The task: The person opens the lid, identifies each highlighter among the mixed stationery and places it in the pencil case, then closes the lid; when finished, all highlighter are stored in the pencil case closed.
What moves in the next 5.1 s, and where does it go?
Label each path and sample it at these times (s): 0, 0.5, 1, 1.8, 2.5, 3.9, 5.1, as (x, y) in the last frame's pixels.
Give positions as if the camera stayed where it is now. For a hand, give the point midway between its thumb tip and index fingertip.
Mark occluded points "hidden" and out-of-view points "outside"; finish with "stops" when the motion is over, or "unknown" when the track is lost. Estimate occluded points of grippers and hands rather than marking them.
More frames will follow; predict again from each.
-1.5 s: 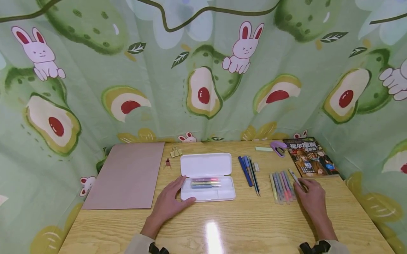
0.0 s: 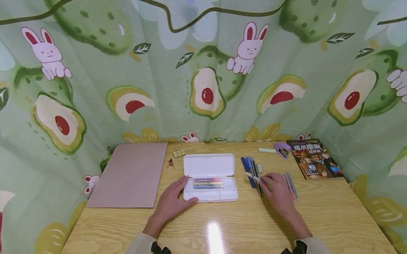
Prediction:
pale gray-green highlighter: (256, 179) (213, 184) (205, 187) stops
right hand: (258, 179) (220, 186) (209, 186) (217, 188) (223, 181) (291, 178) (299, 182)

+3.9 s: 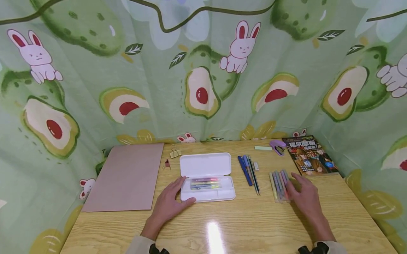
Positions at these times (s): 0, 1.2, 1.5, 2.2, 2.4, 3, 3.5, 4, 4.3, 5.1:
green highlighter: (288, 181) (295, 179) (283, 175) (222, 181) (210, 180) (203, 182) stops
right hand: (287, 176) (295, 178) (283, 176) (226, 180) (216, 180) (207, 179) (207, 178) (220, 177) (238, 177) (280, 174)

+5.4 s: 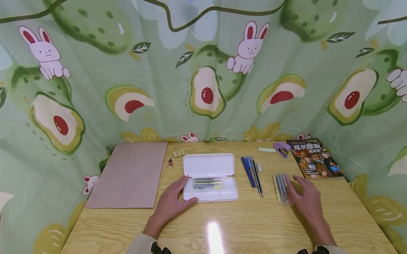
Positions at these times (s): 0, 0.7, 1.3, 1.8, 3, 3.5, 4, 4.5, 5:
pink-purple highlighter: (289, 184) (291, 186) (297, 184) (287, 181) (207, 183) stops
right hand: (289, 178) (291, 182) (297, 186) (285, 179) (212, 182) (209, 181) (215, 176) (234, 174) (265, 176)

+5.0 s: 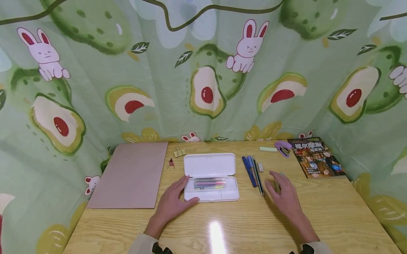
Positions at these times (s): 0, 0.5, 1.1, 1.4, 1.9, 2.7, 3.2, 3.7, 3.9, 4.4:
orange highlighter: (289, 188) (289, 188) (295, 186) (297, 186) (292, 183) (221, 185) (206, 193) stops
right hand: (266, 175) (289, 181) (294, 186) (297, 186) (291, 182) (226, 188) (210, 191) stops

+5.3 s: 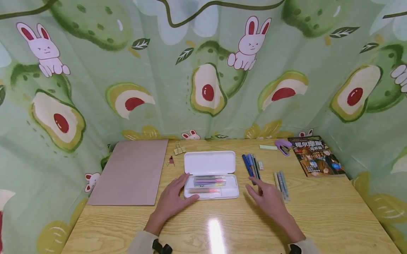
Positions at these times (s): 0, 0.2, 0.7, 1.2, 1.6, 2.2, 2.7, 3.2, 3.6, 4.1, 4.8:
teal highlighter: (285, 186) (285, 186) (285, 186) (290, 183) (292, 183) (291, 183) (287, 179) (249, 181) (208, 192) (202, 193) (205, 194)
right hand: (247, 180) (261, 179) (285, 179) (288, 182) (289, 182) (290, 182) (286, 179) (251, 181) (216, 190) (207, 191) (215, 188)

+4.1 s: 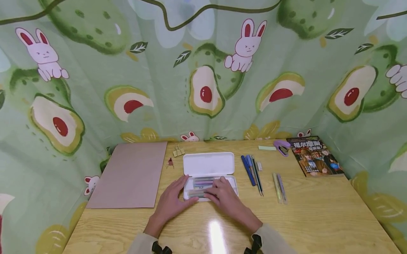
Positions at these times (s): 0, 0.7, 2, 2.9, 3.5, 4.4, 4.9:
gray-violet highlighter: (282, 188) (282, 188) (282, 188) (289, 185) (278, 183) (209, 189) (203, 190)
right hand: (206, 192) (214, 189) (283, 181) (288, 185) (276, 180) (212, 189) (205, 189)

